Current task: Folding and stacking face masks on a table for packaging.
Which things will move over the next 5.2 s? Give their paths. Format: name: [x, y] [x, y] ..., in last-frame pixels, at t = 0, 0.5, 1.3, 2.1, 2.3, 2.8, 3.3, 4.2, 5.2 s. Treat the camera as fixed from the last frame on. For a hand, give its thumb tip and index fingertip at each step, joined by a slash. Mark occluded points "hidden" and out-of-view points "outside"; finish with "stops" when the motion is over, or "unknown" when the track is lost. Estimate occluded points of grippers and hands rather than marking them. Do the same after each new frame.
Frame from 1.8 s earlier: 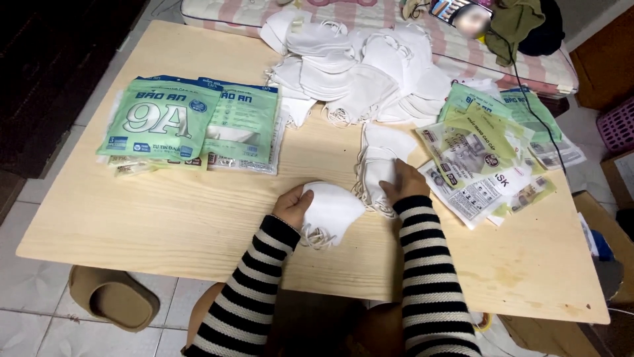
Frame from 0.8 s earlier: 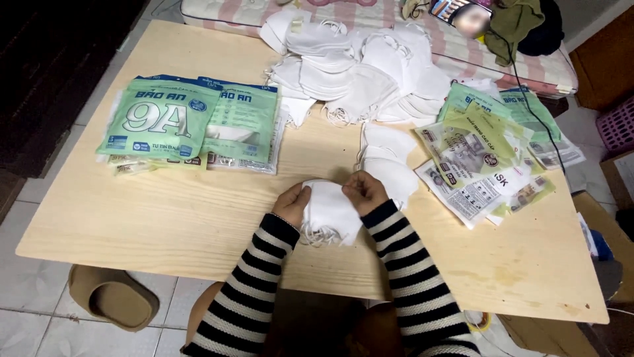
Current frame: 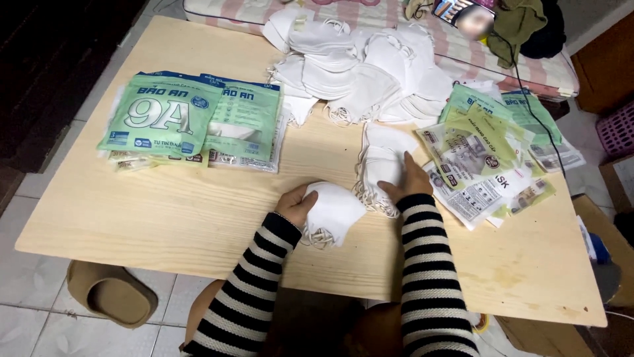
white face mask: [383, 178] [384, 181] [338, 208] hidden hidden hidden hidden hidden hidden
white face mask: hidden hidden [389, 179] [389, 179] [384, 179] [380, 183] [335, 206] hidden hidden
white face mask: hidden hidden hidden hidden hidden hidden [395, 180] [382, 183] [339, 209]
right hand: [379, 184]/[408, 154] [392, 178]/[400, 164] [347, 192]/[353, 189] [383, 181]/[402, 160] [383, 183]/[402, 163] [400, 165]/[408, 162] [344, 193]/[349, 189] [397, 175]/[403, 168] [347, 199]/[351, 192]

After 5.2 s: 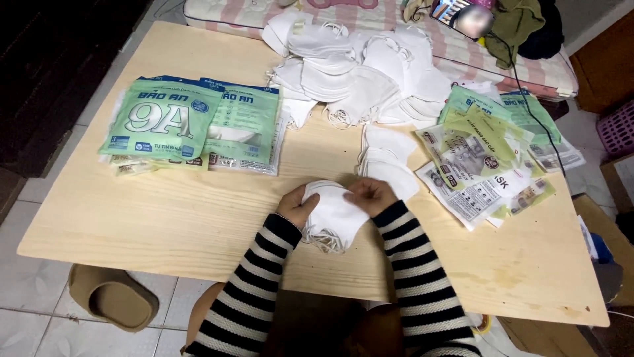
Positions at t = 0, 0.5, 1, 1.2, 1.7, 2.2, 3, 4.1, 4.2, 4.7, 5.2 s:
white face mask: [393, 178] [393, 178] [382, 180] [382, 180] [371, 188] [335, 210] hidden hidden hidden hidden hidden
white face mask: hidden hidden hidden hidden hidden [394, 178] [384, 183] [339, 208] [337, 206] hidden hidden
white face mask: hidden hidden hidden hidden hidden hidden hidden [393, 175] [393, 175] [384, 181] [381, 179]
left hand: [321, 190]/[321, 183] [310, 195]/[310, 168] [313, 199]/[327, 190] [312, 197]/[326, 187] [315, 193]/[320, 186] [320, 192]/[320, 188] [315, 189]/[314, 181] [316, 189]/[324, 185] [314, 188]/[322, 184] stops
right hand: [345, 199]/[349, 192] [380, 186]/[401, 165] [379, 187]/[402, 163] [377, 186]/[399, 164] [386, 172]/[393, 167] [353, 186]/[359, 178] [383, 186]/[403, 169] [348, 190]/[351, 190] [367, 178]/[367, 175] [386, 188]/[404, 170] [388, 188]/[403, 169]

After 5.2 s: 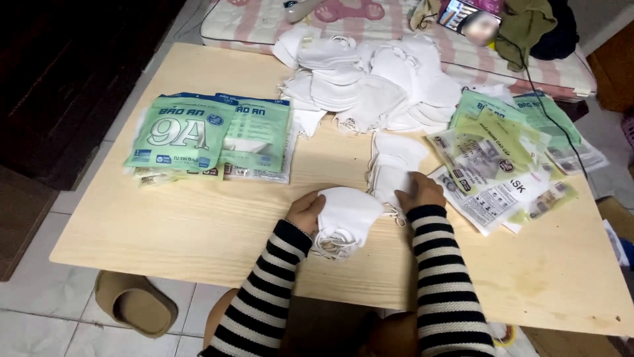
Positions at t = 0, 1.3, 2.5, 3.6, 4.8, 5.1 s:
white face mask: [391, 185] [352, 215] hidden hidden hidden hidden
white face mask: hidden [401, 182] [389, 187] [348, 218] hidden hidden
white face mask: hidden hidden hidden [392, 179] [353, 217] [349, 217]
right hand: [399, 194]/[413, 175] [356, 217]/[359, 197] [409, 174]/[413, 171] [393, 188]/[414, 163] [358, 202]/[363, 199] [362, 197]/[363, 193]

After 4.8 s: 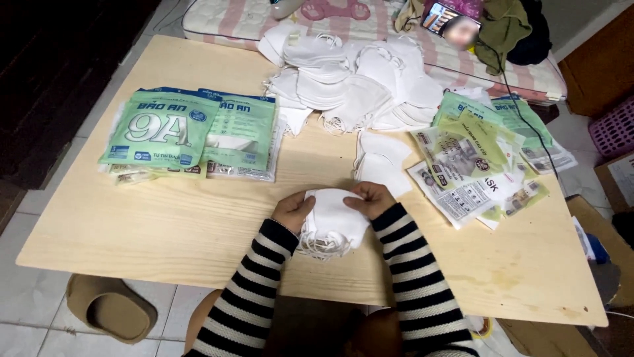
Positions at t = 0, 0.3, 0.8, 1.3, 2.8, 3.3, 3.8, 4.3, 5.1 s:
stack of white face masks: [331, 221] [331, 220] [330, 219] [330, 219] [328, 221] [330, 220] [323, 222] [333, 219] [306, 196]
white face mask: [383, 173] [383, 173] [378, 175] [380, 179] [330, 213] hidden hidden hidden hidden
white face mask: hidden hidden hidden hidden [384, 173] [338, 211] [360, 197] [338, 211] hidden
left hand: [314, 196]/[318, 192] [317, 198]/[318, 192] [314, 197]/[317, 192] [313, 197]/[315, 191] [310, 204]/[307, 177] [304, 184]/[310, 189] [306, 192]/[310, 190] [316, 196]/[322, 193] [281, 178]/[281, 173]
right hand: [344, 200]/[348, 197] [348, 194]/[349, 190] [376, 189]/[403, 165] [392, 174]/[397, 171] [398, 172]/[407, 165] [351, 193]/[355, 184] [379, 182]/[382, 176] [350, 193]/[354, 190] [366, 190]/[382, 158]

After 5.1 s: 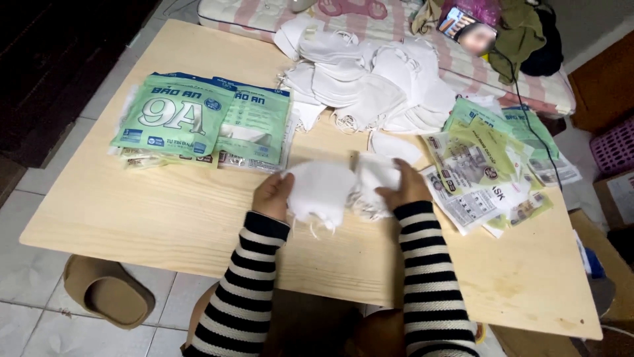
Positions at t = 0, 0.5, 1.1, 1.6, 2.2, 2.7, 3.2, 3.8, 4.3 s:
stack of white face masks: [319, 192] [318, 198] [335, 210] [335, 214] [331, 214] [334, 216] [332, 210] stops
bunch of white face masks: [375, 184] [394, 180] stops
white face mask: hidden [390, 178] [346, 206] [341, 209] [351, 210] [340, 212] hidden hidden hidden
white face mask: hidden hidden hidden hidden hidden hidden [388, 176] [388, 177] [339, 206]
left hand: [296, 172]/[296, 167] [306, 182]/[311, 177] [315, 186]/[323, 182] [322, 191]/[327, 187] [316, 186]/[322, 179] [331, 197]/[334, 188] [320, 193]/[323, 182] [316, 193]/[319, 180] [312, 188]/[316, 181]
right hand: [377, 190]/[395, 160] [401, 178]/[406, 173] [354, 198]/[361, 189] [346, 196]/[354, 184] [366, 191]/[370, 188] [350, 192]/[353, 190] [391, 188]/[414, 172] [406, 179]/[413, 178] [350, 196]/[358, 191]

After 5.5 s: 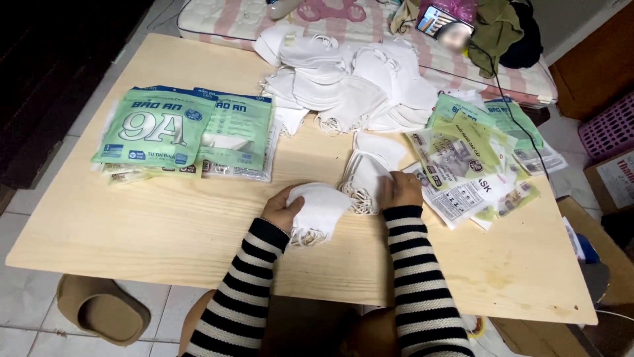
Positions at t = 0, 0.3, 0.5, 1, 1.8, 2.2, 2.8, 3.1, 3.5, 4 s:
white face mask: [371, 178] [360, 189] [331, 206] hidden hidden hidden hidden hidden hidden hidden
white face mask: hidden hidden [374, 174] [374, 174] [370, 177] [337, 205] [322, 208] hidden hidden hidden
right hand: [385, 177]/[391, 175] [371, 182]/[375, 178] [339, 197]/[343, 194] [374, 177]/[377, 172] [389, 177]/[395, 176] [353, 189]/[359, 185] [362, 181]/[361, 178] [375, 187]/[395, 167] [375, 188]/[388, 175] [389, 171]/[390, 166]

